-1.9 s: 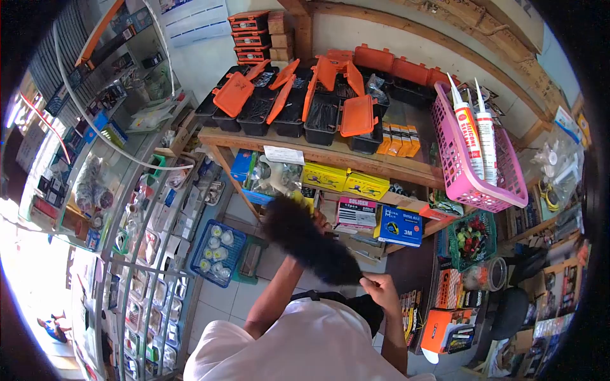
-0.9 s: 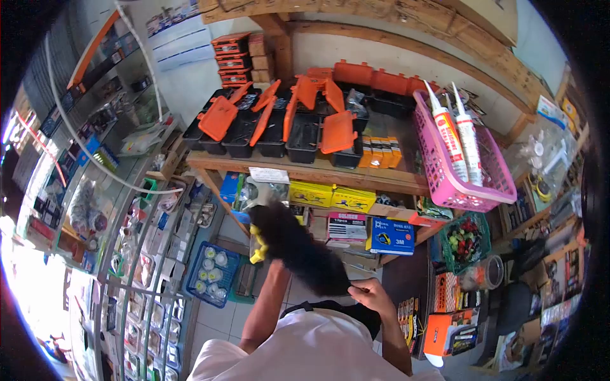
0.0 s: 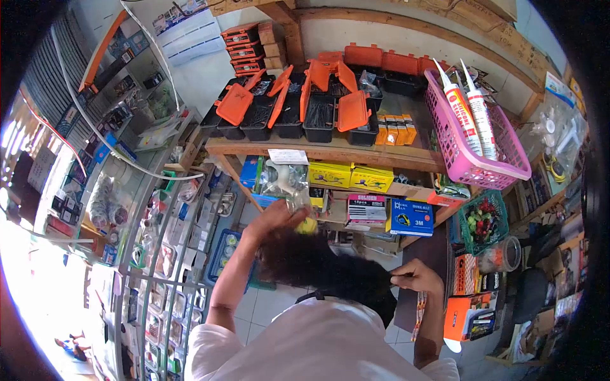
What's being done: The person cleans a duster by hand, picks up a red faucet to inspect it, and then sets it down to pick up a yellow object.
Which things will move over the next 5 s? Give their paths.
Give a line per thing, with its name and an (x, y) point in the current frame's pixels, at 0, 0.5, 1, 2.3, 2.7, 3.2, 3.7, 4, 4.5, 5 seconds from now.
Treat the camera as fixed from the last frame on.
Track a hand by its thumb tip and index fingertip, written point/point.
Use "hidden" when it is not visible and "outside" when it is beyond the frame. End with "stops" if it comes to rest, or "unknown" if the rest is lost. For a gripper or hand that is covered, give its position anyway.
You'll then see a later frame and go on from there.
black feather duster with pink handle: (332, 270) (321, 256) (327, 263) (433, 150) stops
yellow faucet in clear bag: (305, 225) (299, 209) (306, 207) (363, 237) (445, 204) hidden hidden hidden hidden hidden
left hand: (305, 214)/(306, 209) (279, 205)/(282, 202) (289, 206)/(292, 201) (348, 227)/(358, 229) (430, 206)/(432, 204) (446, 168)/(442, 161) (456, 186)/(455, 174) (439, 227)/(434, 205) (431, 248)/(424, 240) (462, 244)/(461, 241)
right hand: (393, 280)/(390, 279) (377, 284)/(382, 292) (378, 281)/(385, 292) (413, 231)/(407, 230) (461, 220)/(452, 216) (466, 266)/(458, 264) (478, 247)/(474, 246) (485, 222)/(487, 220) (483, 220)/(485, 217) (481, 246)/(483, 242)

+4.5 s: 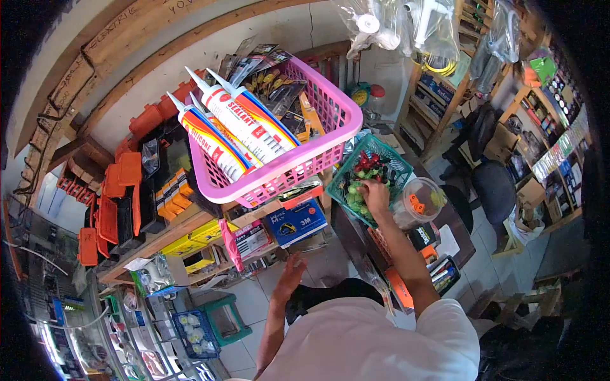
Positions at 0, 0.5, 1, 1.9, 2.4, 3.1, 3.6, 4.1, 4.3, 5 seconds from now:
black feather duster with pink handle: (206, 204) (206, 204) (206, 204) (184, 201) (199, 283) (200, 270) (197, 288) (196, 283) (204, 301) (199, 296)
light green faucet: hidden (341, 235) (275, 279) (167, 324) (172, 298) (170, 294) (184, 302) (198, 298) (170, 310) (182, 304)
left hand: (303, 263)/(297, 253) (326, 250)/(330, 239) (267, 291)/(277, 288) (169, 335)/(173, 326) (175, 304)/(177, 295) (172, 307)/(176, 302) (187, 305)/(181, 300) (202, 306)/(192, 299) (174, 312)/(168, 310) (182, 313)/(181, 306)
right hand: (361, 188)/(363, 182) (357, 233)/(361, 225) (303, 255)/(302, 242) (227, 264)/(219, 259) (256, 307)/(249, 300) (256, 299)/(248, 296) (252, 305)/(246, 302) (248, 305)/(250, 309) (255, 308)/(257, 311) (254, 313)/(250, 308)

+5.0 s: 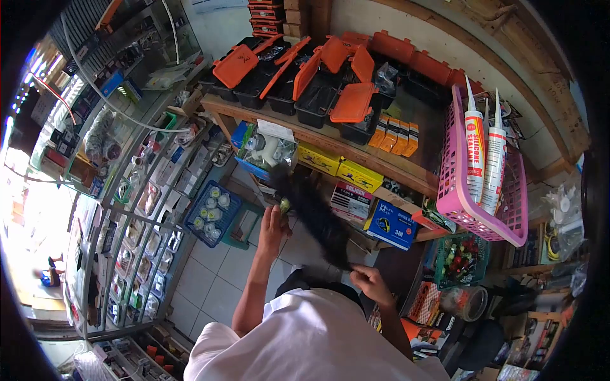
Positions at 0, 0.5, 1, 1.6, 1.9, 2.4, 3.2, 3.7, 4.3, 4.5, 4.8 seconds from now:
black feather duster with pink handle: (315, 217) (306, 237) (314, 238) (330, 216) (324, 228) (314, 233) (314, 219) (410, 160) (427, 167) (423, 176) (423, 176)
light green faucet: (284, 206) hidden hidden (296, 218) (295, 230) hidden hidden (276, 200) (379, 232) (387, 219) hidden
left hand: (277, 213)/(280, 205) (288, 218)/(298, 216) (296, 227)/(290, 232) (297, 227)/(293, 232) (299, 225)/(294, 235) (290, 213)/(308, 212) (307, 233)/(320, 230) (261, 201)/(274, 216) (373, 233)/(366, 244) (391, 215)/(383, 224) (405, 174)/(407, 176)
right hand: (352, 275)/(347, 267) (360, 275)/(355, 267) (367, 274)/(363, 265) (374, 273)/(368, 265) (372, 275)/(365, 264) (367, 272)/(359, 270) (361, 267)/(357, 271) (416, 255)/(408, 259) (437, 201)/(414, 193) (436, 244)/(423, 234) (417, 303)/(410, 295)

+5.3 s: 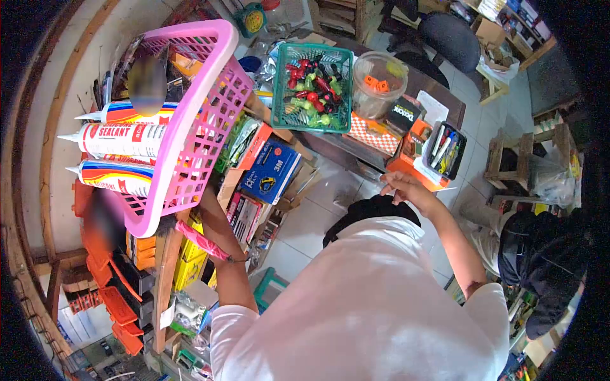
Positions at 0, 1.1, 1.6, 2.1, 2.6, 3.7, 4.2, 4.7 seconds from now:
black feather duster with pink handle: (165, 225) (165, 225) (165, 225) (165, 225) (153, 235) (261, 312) (255, 306) (257, 310)
red faucet with black handle: (315, 101) (315, 99) (319, 214) (277, 272) (238, 306) (228, 306) hidden hidden
left hand: (204, 199)/(204, 195) (261, 216)/(261, 210) (305, 222)/(313, 221) (275, 278)/(286, 278) (242, 313)/(254, 310) (239, 317)/(240, 311) (236, 322)/(241, 317) (241, 319)/(239, 316)
right hand: (390, 177)/(383, 180) (317, 109)/(324, 101) (337, 220)/(328, 205) (249, 240)/(246, 224) (234, 285)/(225, 266) (317, 303)/(311, 292) (312, 300)/(305, 291) (314, 302)/(309, 293)

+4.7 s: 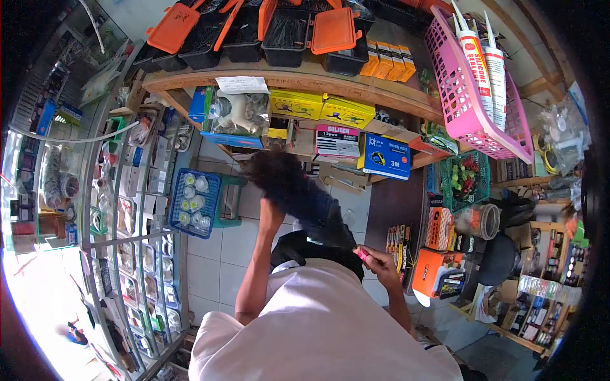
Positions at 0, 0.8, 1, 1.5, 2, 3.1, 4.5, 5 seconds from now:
black feather duster with pink handle: (305, 202) (324, 203) (323, 191) (331, 190) (337, 180) (344, 191) (302, 195) (305, 192)
left hand: (286, 188)/(284, 184) (296, 200)/(295, 198) (327, 228)/(328, 223) (328, 232)/(327, 229) (336, 234)/(333, 228) (324, 205)/(324, 202) (266, 194)/(261, 189) (276, 194)/(273, 192)
right hand: (367, 256)/(362, 246) (379, 255)/(372, 246) (377, 250)/(369, 242) (378, 253)/(369, 252) (380, 250)/(365, 254) (381, 259)/(369, 269) (365, 254)/(367, 242) (361, 246)/(369, 238)

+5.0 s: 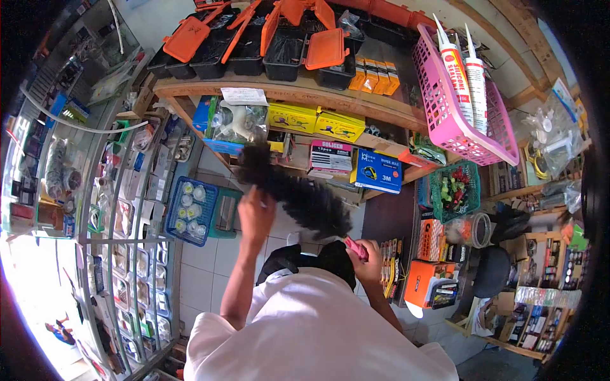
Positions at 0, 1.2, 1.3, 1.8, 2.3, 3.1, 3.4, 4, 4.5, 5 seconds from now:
black feather duster with pink handle: (297, 196) (293, 196) (288, 209) (290, 179) (285, 176) (283, 176) (276, 188) (277, 185) (279, 179) (289, 173)
red faucet with black handle: hidden hidden (255, 172) hidden hidden (296, 217) (246, 178) (257, 182) (267, 187) hidden
left hand: (270, 196)/(267, 194) (266, 200)/(263, 196) (245, 198)/(243, 188) (294, 222)/(292, 215) (297, 222)/(293, 211) (294, 209)/(290, 207) (261, 188)/(260, 187) (256, 184)/(253, 183) (267, 194)/(262, 190) (281, 206)/(280, 197)
right hand: (350, 250)/(358, 243) (351, 250)/(347, 249) (353, 254)/(347, 255) (347, 245)/(339, 257) (338, 242)/(334, 250) (344, 234)/(329, 247) (342, 245)/(335, 250) (338, 253)/(346, 244) (339, 249)/(341, 245) (344, 241)/(327, 253)

